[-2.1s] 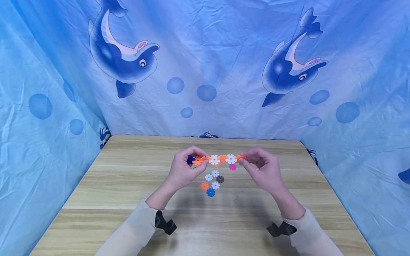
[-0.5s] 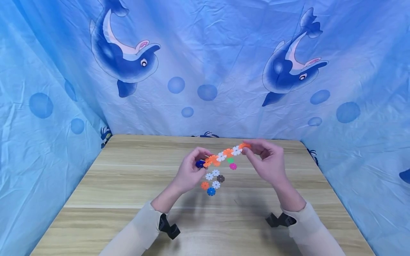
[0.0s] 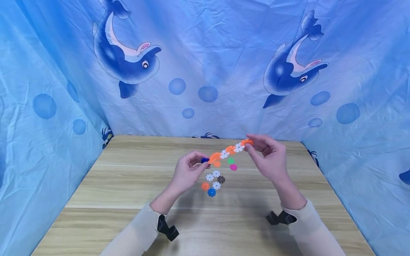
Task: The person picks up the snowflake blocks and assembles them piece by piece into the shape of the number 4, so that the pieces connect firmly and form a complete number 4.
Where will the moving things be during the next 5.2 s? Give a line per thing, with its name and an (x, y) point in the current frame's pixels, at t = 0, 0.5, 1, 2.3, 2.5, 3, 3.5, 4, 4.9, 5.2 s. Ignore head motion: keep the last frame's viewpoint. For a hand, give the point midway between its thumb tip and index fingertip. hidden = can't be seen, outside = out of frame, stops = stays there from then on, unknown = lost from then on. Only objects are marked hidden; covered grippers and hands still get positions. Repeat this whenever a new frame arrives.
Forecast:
orange and white snowflake block assembly: (227, 153) (223, 143) (220, 139) (223, 138) (223, 139) (226, 137) (233, 135) (233, 138) (235, 136) (230, 134)
brown snowflake block: (222, 180) (222, 180) (222, 180) (223, 179) (224, 179) (227, 167) (225, 150) (222, 152) (221, 152) (218, 150)
white snowflake block: (217, 174) (217, 174) (217, 174) (223, 170) stops
left hand: (205, 163) (205, 158) (203, 155) (204, 155) (204, 155) (205, 154) (211, 151) (212, 151) (212, 152) (207, 151)
right hand: (244, 142) (240, 145) (224, 166) (220, 183) (221, 182) (224, 171) (225, 156) (221, 155) (219, 156) (227, 152)

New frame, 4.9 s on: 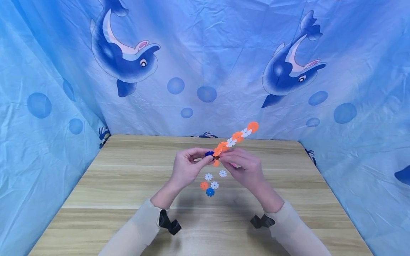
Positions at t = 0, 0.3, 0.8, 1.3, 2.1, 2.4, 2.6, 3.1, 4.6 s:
pink snowflake block: (232, 168) (232, 168) (232, 168) (232, 168) (232, 167) (235, 166) (235, 166) (229, 156) (224, 158)
right hand: (216, 160) (225, 156) (233, 159) (230, 166) (229, 169) (231, 169) (233, 168) (228, 159) (223, 161)

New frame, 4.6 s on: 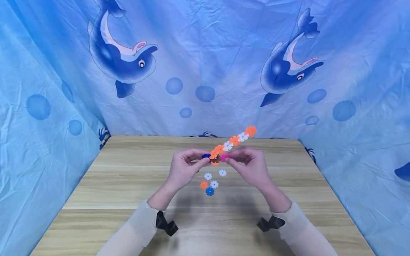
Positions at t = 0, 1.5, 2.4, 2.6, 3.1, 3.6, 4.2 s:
blue snowflake block: (209, 191) (209, 191) (211, 190) (211, 192) (212, 192) (218, 184) (231, 158)
right hand: (223, 159) (212, 177) (207, 195) (207, 196) (208, 196) (214, 188) (231, 161)

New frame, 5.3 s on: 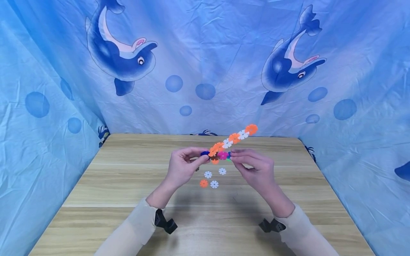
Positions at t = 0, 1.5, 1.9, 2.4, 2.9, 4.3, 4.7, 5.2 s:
green snowflake block: (229, 159) (229, 159) (229, 159) (232, 163) (233, 167) (236, 151) (234, 151) (232, 151)
left hand: (204, 155) (202, 153) (203, 152) (203, 152) (202, 153) (197, 151) stops
right hand: (228, 160) (228, 161) (221, 159) (226, 167) (228, 170) (232, 151) (231, 152) (232, 155)

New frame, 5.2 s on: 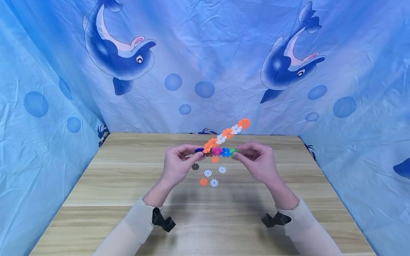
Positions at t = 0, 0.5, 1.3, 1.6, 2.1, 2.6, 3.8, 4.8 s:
brown snowflake block: (195, 166) (195, 166) (195, 166) (195, 166) (195, 166) (195, 166) hidden (247, 150)
right hand: (233, 154) (233, 156) (230, 146) (223, 149) (196, 160) (189, 168) (212, 153) (248, 155)

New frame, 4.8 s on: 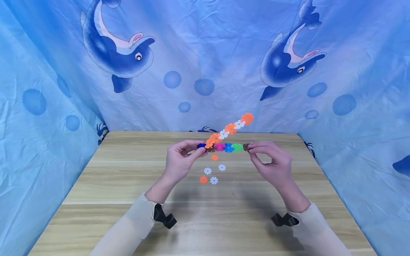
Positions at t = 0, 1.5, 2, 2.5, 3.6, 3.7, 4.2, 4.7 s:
orange and white snowflake block assembly: (226, 132) (224, 132) (219, 128) stops
brown snowflake block: (211, 149) (208, 148) (205, 146) stops
pink snowflake block: (220, 146) (216, 146) stops
blue snowflake block: (229, 148) (226, 146) (222, 143) stops
green snowflake block: (238, 147) (234, 146) (231, 142) stops
brown snowflake block: (247, 147) (243, 145) (241, 143) (238, 145) (240, 144) (239, 144) (242, 145) (243, 145)
white snowflake block: (222, 167) (222, 167) (222, 167) (222, 167) (226, 168) (227, 168) (232, 162) (241, 149)
left hand: (200, 147) (197, 147) (193, 144) stops
right hand: (247, 152) (243, 148) (237, 147) (218, 161) (221, 171) (222, 171) (226, 165) (236, 148)

